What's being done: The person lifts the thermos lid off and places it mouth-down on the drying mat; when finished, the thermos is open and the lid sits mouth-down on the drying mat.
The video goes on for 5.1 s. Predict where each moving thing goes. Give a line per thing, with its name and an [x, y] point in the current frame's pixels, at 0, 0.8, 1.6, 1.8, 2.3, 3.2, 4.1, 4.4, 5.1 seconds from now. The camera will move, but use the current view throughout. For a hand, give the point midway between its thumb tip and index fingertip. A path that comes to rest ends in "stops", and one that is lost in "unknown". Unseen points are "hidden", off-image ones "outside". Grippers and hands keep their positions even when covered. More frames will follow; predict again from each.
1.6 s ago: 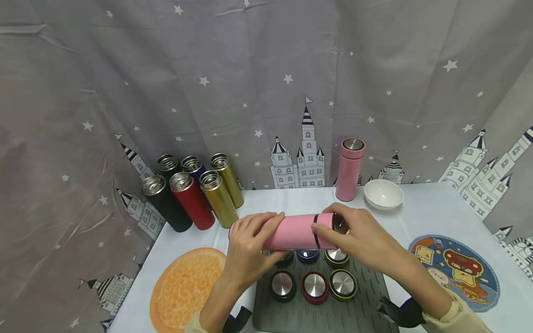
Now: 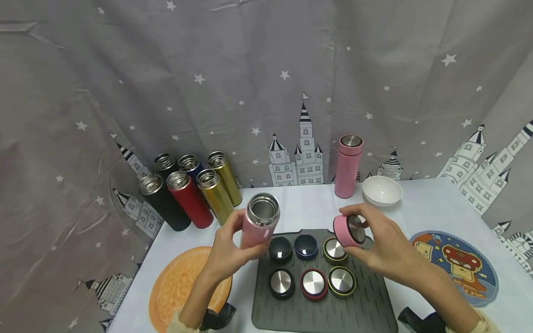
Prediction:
pink thermos body: [258, 225] [252, 186] [251, 178] stops
pink thermos lid: [349, 230] [366, 240] [358, 244] [358, 244] [359, 244] [363, 248] stops
left hand: [252, 229] [245, 188] [241, 175] [241, 176] [238, 177] [252, 195] [308, 169] [325, 162] [336, 166]
right hand: [334, 231] [348, 238] [343, 244] [344, 244] [344, 243] [349, 249] [362, 284] [358, 295] [357, 298]

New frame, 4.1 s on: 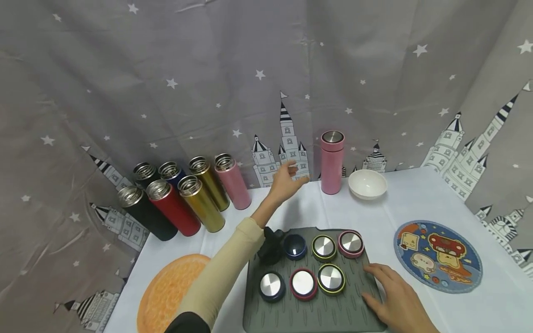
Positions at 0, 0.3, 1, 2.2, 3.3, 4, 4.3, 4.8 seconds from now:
pink thermos body: [331, 168] [331, 168] [328, 173] [289, 197] [276, 230] [270, 231] [268, 233] [269, 245]
pink thermos lid: [332, 141] [332, 141] [327, 149] [323, 188] [326, 235] [324, 243] [318, 237] [314, 243]
left hand: [292, 168] [308, 160] [320, 163] [299, 194] [295, 232] [291, 234] [287, 236] [283, 243]
right hand: [351, 281] [349, 291] [347, 295] [346, 278] [307, 235] [304, 230] [298, 233] [294, 247]

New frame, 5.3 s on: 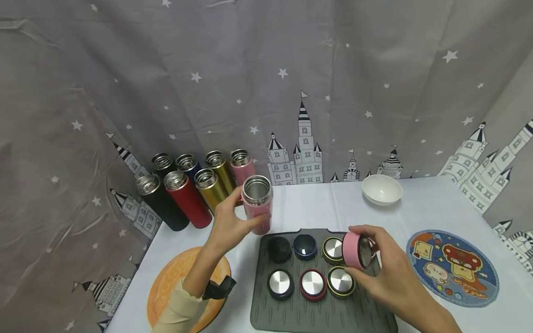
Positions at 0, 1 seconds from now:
pink thermos body: [258, 205] [242, 194]
pink thermos lid: [357, 250] [372, 290]
left hand: [253, 201] [232, 185]
right hand: [339, 250] [353, 292]

